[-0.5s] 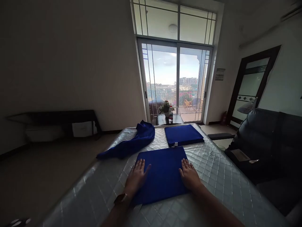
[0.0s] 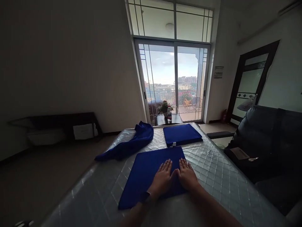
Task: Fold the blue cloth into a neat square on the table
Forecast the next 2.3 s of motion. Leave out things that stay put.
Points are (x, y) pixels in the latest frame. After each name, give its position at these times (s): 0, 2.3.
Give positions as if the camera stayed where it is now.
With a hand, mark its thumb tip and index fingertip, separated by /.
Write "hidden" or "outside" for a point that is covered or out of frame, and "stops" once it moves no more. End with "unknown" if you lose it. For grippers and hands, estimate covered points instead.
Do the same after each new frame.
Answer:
left hand: (174, 171)/(172, 162) (155, 177)/(149, 167)
right hand: (178, 171)/(179, 161) (178, 177)/(181, 167)

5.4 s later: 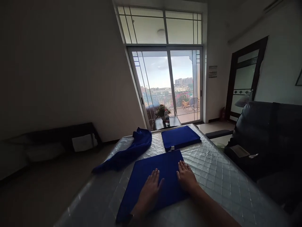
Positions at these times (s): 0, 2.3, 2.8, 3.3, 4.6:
left hand: (162, 181)/(160, 172) (139, 188)/(144, 176) (178, 166)/(178, 159) (140, 169)/(138, 165) (140, 169)/(134, 165)
right hand: (177, 172)/(179, 163) (175, 164)/(176, 156) (175, 165)/(174, 157) (175, 163)/(176, 156) (174, 157)/(175, 151)

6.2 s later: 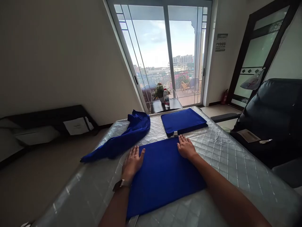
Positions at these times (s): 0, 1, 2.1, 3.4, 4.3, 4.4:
left hand: (143, 150)/(137, 146) (173, 146)/(171, 139) (144, 151)/(137, 147) (148, 149)/(144, 145) unknown
right hand: (177, 143)/(179, 136) (178, 143)/(179, 136) (177, 144)/(179, 137) (179, 149)/(180, 141) stops

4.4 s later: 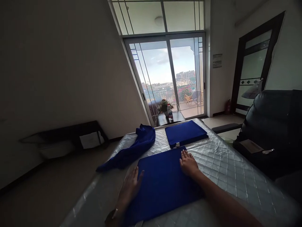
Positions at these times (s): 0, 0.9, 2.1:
right hand: (180, 159)/(182, 151) (181, 168)/(183, 159) (185, 171)/(185, 161)

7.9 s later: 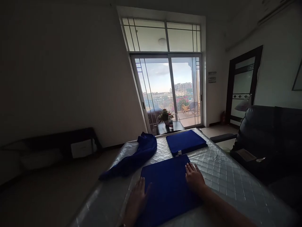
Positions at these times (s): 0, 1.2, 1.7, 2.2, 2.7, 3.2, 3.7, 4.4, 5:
left hand: (149, 186)/(143, 179) (149, 187)/(145, 179) (177, 166)/(175, 161) (159, 168)/(158, 163) (152, 168)/(146, 166) (152, 167)/(145, 166) (153, 168)/(145, 166) (175, 163)/(175, 158) (154, 170)/(154, 166)
right hand: (186, 174)/(185, 166) (181, 161)/(182, 155) (182, 161)/(182, 155) (181, 161)/(182, 155) (182, 161)/(182, 155) (182, 161)/(182, 155) (182, 165)/(183, 158) stops

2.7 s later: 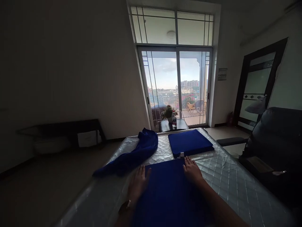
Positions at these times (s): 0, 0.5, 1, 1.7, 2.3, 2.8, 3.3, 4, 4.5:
left hand: (150, 170)/(144, 166) (150, 170)/(143, 166) (151, 170)/(143, 166) (176, 167)/(176, 161) (153, 173)/(152, 167) (149, 172)/(143, 168) (149, 172)/(144, 168) (149, 172)/(143, 167) (189, 170)/(186, 161)

